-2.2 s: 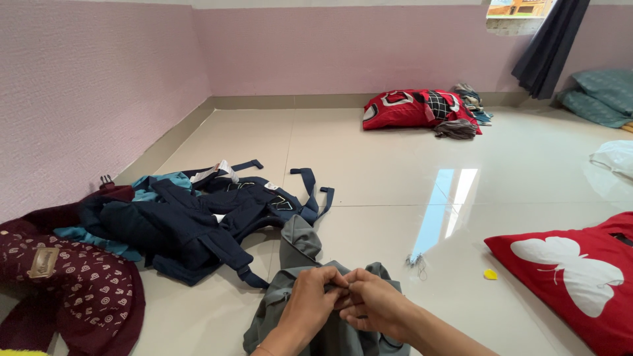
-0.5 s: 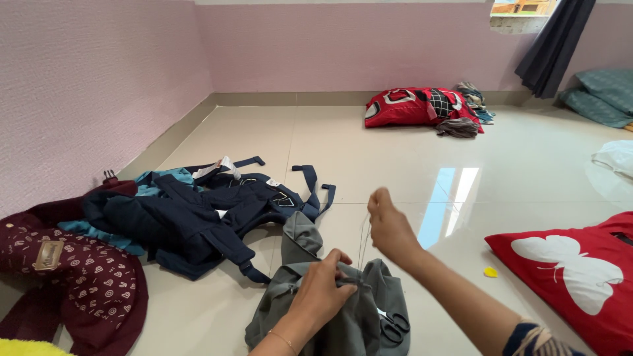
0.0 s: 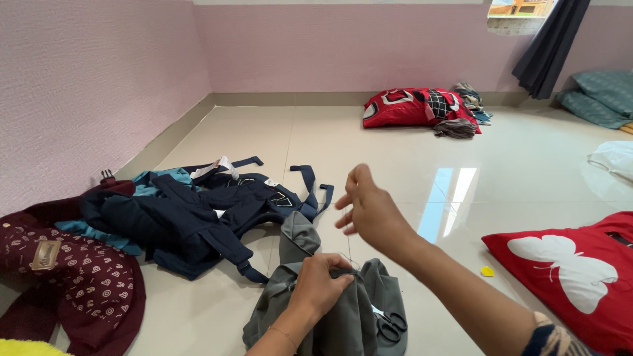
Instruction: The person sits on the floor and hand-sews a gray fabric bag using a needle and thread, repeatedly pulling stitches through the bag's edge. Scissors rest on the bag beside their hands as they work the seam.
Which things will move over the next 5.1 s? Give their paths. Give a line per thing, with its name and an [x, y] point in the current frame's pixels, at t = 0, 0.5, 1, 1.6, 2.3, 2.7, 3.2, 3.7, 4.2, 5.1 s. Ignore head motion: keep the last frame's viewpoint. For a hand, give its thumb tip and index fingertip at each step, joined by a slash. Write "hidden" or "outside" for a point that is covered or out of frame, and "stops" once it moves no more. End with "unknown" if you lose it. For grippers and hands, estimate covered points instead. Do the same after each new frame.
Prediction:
sewing needle with thread: [351, 176] [365, 91] [356, 228] [349, 281] [348, 277] [357, 267] [384, 191] [396, 128] [384, 152] [351, 283]
left hand: [350, 276]/[349, 269] [347, 283]/[345, 279] [343, 277]/[344, 273] [341, 277]/[339, 273] [345, 278]/[345, 275] [352, 280]/[353, 277] [353, 275]/[352, 273] [346, 280]/[344, 278] [346, 279]/[344, 276] [341, 281]/[338, 278]
right hand: [350, 183]/[350, 192] [365, 89]/[373, 111] [360, 235]/[354, 227] [354, 285]/[354, 291] [358, 275]/[351, 273] [361, 260]/[357, 270] [385, 194]/[383, 202] [393, 127]/[389, 139] [376, 162]/[380, 154] [356, 285]/[357, 292]

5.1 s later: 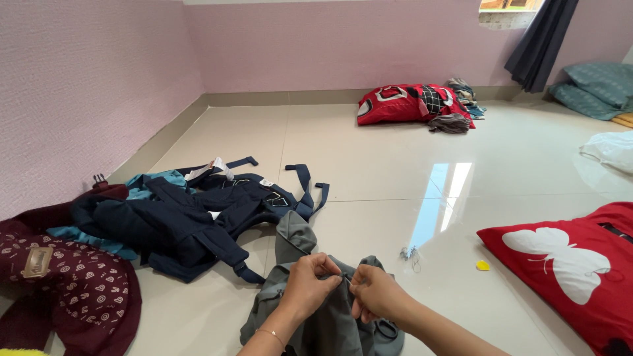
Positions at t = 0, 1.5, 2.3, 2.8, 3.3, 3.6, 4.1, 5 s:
sewing needle with thread: [348, 281] [357, 248] [369, 112] [348, 215] [340, 278] [338, 279] [336, 280] [342, 278]
right hand: [353, 283]/[354, 290] [358, 248]/[357, 254] [363, 115]/[365, 127] [344, 220]/[349, 219] [344, 282]/[346, 286] [346, 282]/[343, 284] [343, 285]/[342, 289] [351, 271]/[357, 264]

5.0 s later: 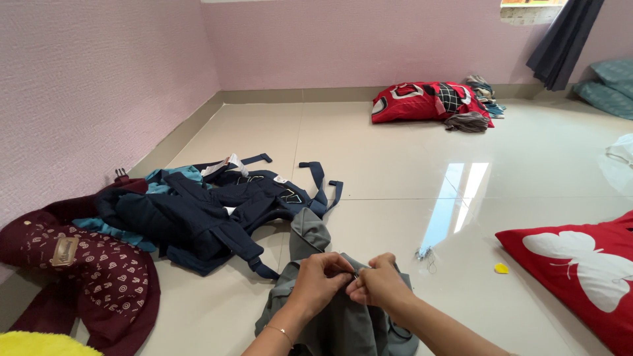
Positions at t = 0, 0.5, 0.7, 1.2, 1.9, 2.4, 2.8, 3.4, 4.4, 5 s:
sewing needle with thread: [354, 276] [351, 275] [351, 273] [353, 277] [339, 132] [353, 195] [355, 284] [356, 290] [355, 280] [396, 177]
left hand: [348, 274]/[350, 271] [348, 281]/[348, 280] [349, 282]/[348, 280] [347, 285]/[346, 282] [349, 289]/[343, 289] [348, 284]/[343, 279] [345, 286]/[342, 280] [350, 288]/[349, 286] [350, 288]/[351, 284] [350, 292]/[349, 290]
right hand: [363, 269]/[369, 263] [355, 271]/[352, 277] [354, 271]/[355, 276] [356, 271]/[357, 277] [344, 128]/[333, 147] [351, 193]/[353, 206] [360, 293]/[364, 296] [360, 297]/[361, 302] [360, 277]/[357, 283] [397, 170]/[391, 180]

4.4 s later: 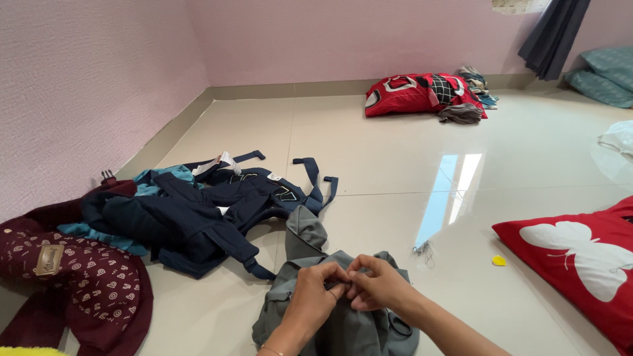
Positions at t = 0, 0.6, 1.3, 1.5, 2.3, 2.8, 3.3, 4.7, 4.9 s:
sewing needle with thread: [349, 276] [389, 169] [370, 237] [353, 283] [352, 286] [351, 288] [353, 285] [427, 115] [423, 117]
left hand: [345, 284]/[346, 280] [344, 289]/[343, 287] [343, 292]/[341, 287] [341, 289]/[339, 286] [343, 287]/[340, 286] [344, 287]/[340, 284] [343, 288]/[345, 284] [342, 287]/[336, 289] [341, 284]/[336, 282]
right hand: [354, 272]/[352, 279] [390, 162]/[384, 173] [371, 241]/[370, 237] [358, 295]/[359, 298] [354, 296]/[358, 302] [355, 295]/[357, 300] [359, 286]/[351, 273] [426, 111]/[423, 121] [420, 121]/[421, 132]

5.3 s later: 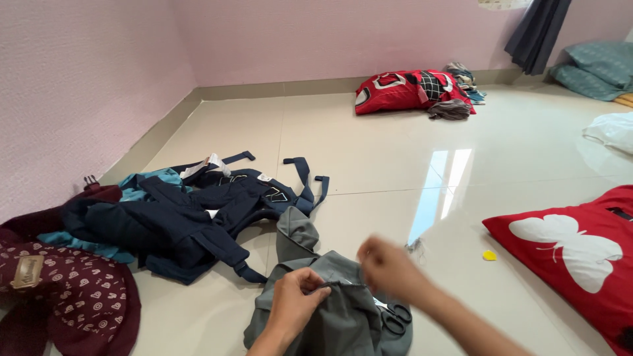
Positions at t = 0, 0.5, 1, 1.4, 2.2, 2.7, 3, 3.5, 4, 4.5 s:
sewing needle with thread: [361, 254] [342, 288] [341, 287] [343, 286] [337, 228] [345, 147] [353, 160] [347, 281] [342, 283] [342, 279]
left hand: [328, 289]/[322, 286] [334, 289]/[330, 289] [335, 287]/[331, 290] [335, 291]/[336, 289] [342, 285]/[337, 283] [342, 292]/[338, 291] [340, 285]/[336, 283] [333, 284]/[331, 282] [336, 285]/[333, 283] [336, 289]/[338, 284]
right hand: [362, 260]/[361, 260] [348, 292]/[352, 298] [347, 291]/[349, 295] [346, 285]/[343, 285] [341, 232]/[345, 232] [345, 145]/[341, 154] [360, 164]/[354, 169] [350, 288]/[352, 295] [346, 287]/[347, 294] [347, 272]/[338, 283]

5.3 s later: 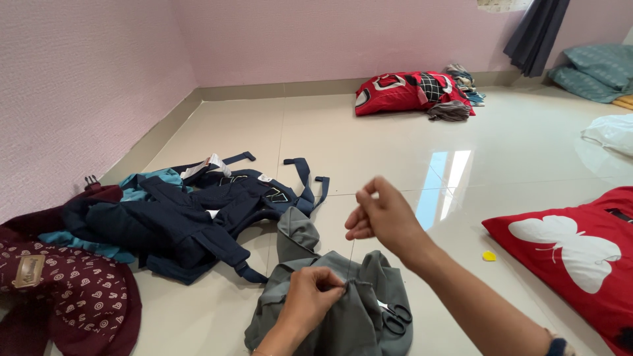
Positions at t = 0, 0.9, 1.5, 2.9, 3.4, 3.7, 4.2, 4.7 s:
sewing needle with thread: [360, 195] [371, 218] [364, 281] [427, 190] [413, 199] [365, 262] [349, 287] [347, 282]
left hand: [341, 289]/[339, 287] [369, 287]/[369, 284] [357, 280]/[357, 284] [349, 300]/[349, 298] [342, 291]/[342, 289] [338, 284]/[338, 284] stops
right hand: [361, 191]/[361, 202] [367, 220]/[374, 221] [370, 287]/[374, 286] [431, 190]/[441, 195] [408, 207]/[416, 198] [375, 270]/[368, 265] [353, 288]/[356, 296] [351, 282]/[349, 276]

